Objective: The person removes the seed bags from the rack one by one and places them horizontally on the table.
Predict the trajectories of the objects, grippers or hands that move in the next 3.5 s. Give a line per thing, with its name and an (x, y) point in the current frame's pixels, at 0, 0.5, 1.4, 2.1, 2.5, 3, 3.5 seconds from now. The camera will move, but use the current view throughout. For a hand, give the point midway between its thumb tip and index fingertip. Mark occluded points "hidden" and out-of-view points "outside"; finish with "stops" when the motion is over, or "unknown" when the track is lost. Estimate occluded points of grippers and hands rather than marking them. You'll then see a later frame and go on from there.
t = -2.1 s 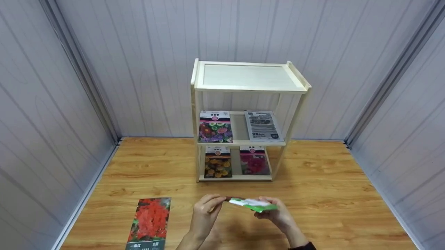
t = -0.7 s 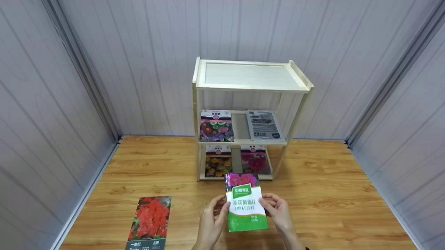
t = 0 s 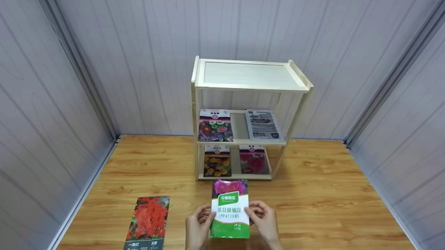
green and white impatiens seed bag: (230, 208) (208, 216) (193, 218) stops
left hand: (211, 207) (191, 214) (176, 220) (179, 209) (190, 183) (209, 152) (215, 131)
right hand: (244, 206) (222, 214) (204, 215) (210, 206) (222, 185) (231, 151) (230, 128)

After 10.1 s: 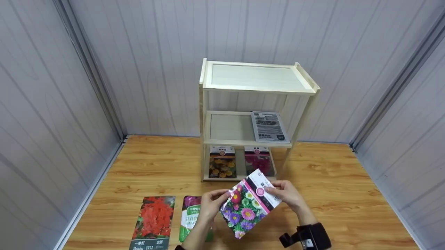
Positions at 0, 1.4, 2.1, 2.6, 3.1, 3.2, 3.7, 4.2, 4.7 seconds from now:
multicolored daisy seed bag: (250, 203) (255, 187) (250, 195) (249, 201) (251, 206) (251, 207) (252, 208) (248, 211) (242, 218)
left hand: (227, 190) (234, 198) (222, 190) (223, 190) (225, 191) (225, 190) (231, 197) (230, 211) (225, 217)
right hand: (262, 187) (272, 187) (261, 207) (266, 195) (262, 195) (262, 198) (263, 206) (260, 211) (254, 218)

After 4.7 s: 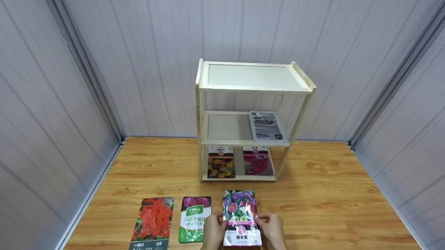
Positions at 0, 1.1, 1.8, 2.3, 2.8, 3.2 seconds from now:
left hand: (224, 217) (221, 223) (224, 217) (234, 194) (245, 161) (250, 143)
right hand: (253, 218) (251, 222) (252, 214) (261, 192) (265, 154) (268, 131)

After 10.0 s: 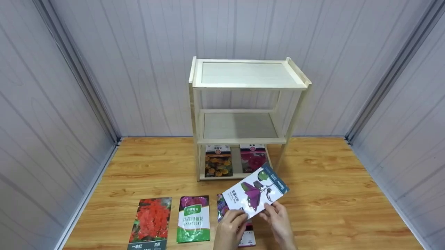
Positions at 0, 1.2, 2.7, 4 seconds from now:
white purple-leaf perilla seed bag: (254, 193) (257, 190) (251, 202) (248, 191)
left hand: (246, 217) (232, 204) (219, 194) (234, 201)
right hand: (261, 199) (263, 198) (272, 204) (261, 206)

